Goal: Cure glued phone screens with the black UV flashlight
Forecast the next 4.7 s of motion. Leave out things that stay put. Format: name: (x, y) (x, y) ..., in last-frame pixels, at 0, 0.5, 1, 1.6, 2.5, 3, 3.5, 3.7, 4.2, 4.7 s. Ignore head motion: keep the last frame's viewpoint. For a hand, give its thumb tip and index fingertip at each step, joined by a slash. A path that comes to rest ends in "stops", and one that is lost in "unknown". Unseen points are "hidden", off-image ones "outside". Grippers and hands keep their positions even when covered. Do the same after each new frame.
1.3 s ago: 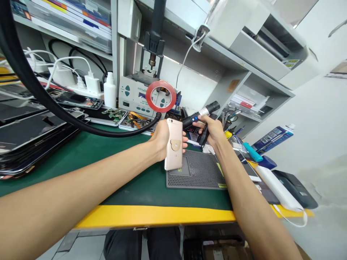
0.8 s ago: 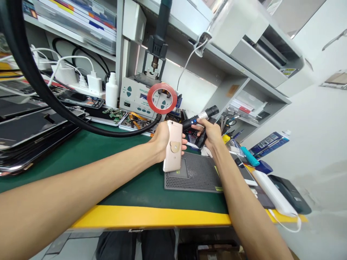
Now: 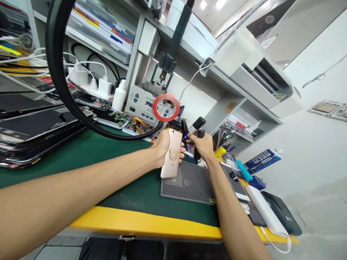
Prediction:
rose-gold smartphone with white front: (171, 154) (169, 146) (169, 146) (170, 148) (174, 157) (177, 160) stops
black UV flashlight with wrist strap: (198, 146) (196, 144) (206, 143) (197, 144) (215, 147) (224, 145) (224, 149) (214, 149) (201, 152) (199, 152)
black and silver cylindrical scope: (193, 129) (191, 128) (204, 128) (191, 129) (198, 127) stops
left hand: (177, 135)/(184, 142) (174, 130)/(181, 135) (173, 129)/(180, 135) (175, 129)/(184, 137) (178, 128)/(191, 147) (182, 130)/(194, 150) stops
right hand: (188, 134)/(192, 135) (188, 132)/(191, 130) (201, 128)/(201, 131) (187, 135)/(191, 132) (223, 130)/(210, 140) (240, 134)/(234, 140) (239, 122)/(224, 136) (229, 122)/(214, 135) (205, 128)/(203, 138) (205, 129)/(197, 136)

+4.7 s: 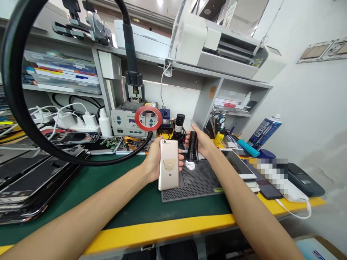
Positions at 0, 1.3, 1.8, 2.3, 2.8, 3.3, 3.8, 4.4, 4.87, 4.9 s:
rose-gold smartphone with white front: (169, 165) (174, 164) (173, 165) (173, 165) (169, 166) (173, 166) (182, 165) (179, 160) stops
black UV flashlight with wrist strap: (192, 147) (190, 118) (200, 120) (203, 147) (184, 188) (211, 156) (210, 140) (201, 132) (194, 132) (195, 132)
left hand: (165, 137)/(183, 150) (168, 133)/(189, 152) (168, 133)/(188, 152) (168, 135)/(184, 144) (166, 131)/(187, 146) (166, 132)/(184, 148) (181, 141)/(183, 147) (174, 146)/(174, 148) stops
right hand: (190, 124)/(186, 133) (195, 103)/(188, 104) (207, 110)/(197, 104) (186, 136)/(204, 139) (170, 172)/(188, 190) (192, 144)/(209, 153) (200, 131)/(216, 132) (194, 122)/(202, 125) (188, 122)/(194, 127) (190, 120)/(194, 126)

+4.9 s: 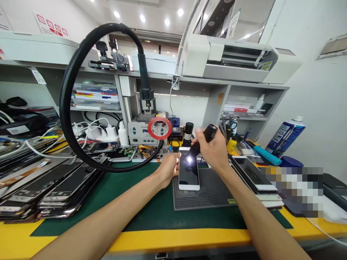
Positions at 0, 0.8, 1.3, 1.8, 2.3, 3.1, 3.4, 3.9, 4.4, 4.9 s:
black UV flashlight with wrist strap: (203, 141) (206, 142) (217, 138) (207, 143) (203, 144) (216, 145) (216, 144) (217, 145) (215, 147) (225, 145)
right hand: (197, 130)/(202, 134) (209, 125)/(203, 129) (222, 125)/(216, 120) (217, 124)/(202, 127) (205, 129)/(200, 131) (232, 134)/(221, 145) (237, 130)/(228, 139) (233, 135)/(228, 137) (236, 135)/(220, 146) (255, 134)/(233, 145)

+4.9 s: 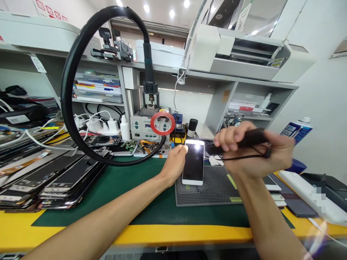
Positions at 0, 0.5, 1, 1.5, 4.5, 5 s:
rose-gold smartphone with white front: (194, 162) (195, 161) (191, 162) (186, 164) (188, 166) (191, 170)
black UV flashlight with wrist strap: (236, 142) (229, 147) (230, 144) (225, 144) (197, 196) (264, 171)
left hand: (187, 147)/(182, 155) (188, 145)/(185, 155) (188, 150)/(185, 154) (187, 153)/(196, 157) (190, 150)/(197, 161) (196, 148)/(202, 164)
right hand: (271, 131)/(245, 143) (248, 122)/(233, 139) (254, 127)/(232, 142) (251, 124)/(235, 138) (173, 240)/(197, 249) (269, 153)/(257, 172)

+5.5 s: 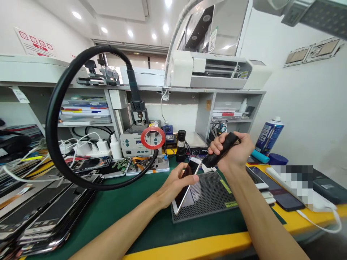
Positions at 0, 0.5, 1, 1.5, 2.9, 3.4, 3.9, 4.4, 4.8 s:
rose-gold smartphone with white front: (186, 180) (189, 179) (186, 178) (183, 169) (177, 174) (181, 172) (178, 178) (193, 184) (192, 185)
black UV flashlight with wrist strap: (220, 150) (222, 148) (217, 143) (208, 142) (175, 208) (189, 193) (206, 175) (214, 152) (210, 149)
right hand: (237, 132)/(227, 141) (242, 127)/(229, 141) (227, 125)/(222, 130) (214, 124)/(208, 123) (152, 247)/(167, 251) unknown

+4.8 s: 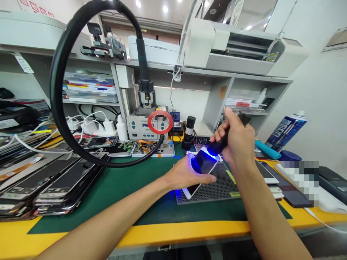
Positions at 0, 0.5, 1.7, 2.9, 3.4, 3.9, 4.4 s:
black UV flashlight with wrist strap: (227, 136) (222, 136) (211, 137) (218, 136) (218, 142) (218, 138) (217, 138)
left hand: (218, 180)/(205, 158) (200, 169)/(199, 160) (190, 145)/(205, 157) (189, 145)/(199, 150) (188, 145)/(201, 153) stops
right hand: (225, 107)/(226, 126) (217, 110)/(218, 128) (217, 113)/(205, 134) (227, 117)/(219, 130) (233, 120)/(222, 134) (230, 120)/(219, 133) (229, 121)/(218, 134)

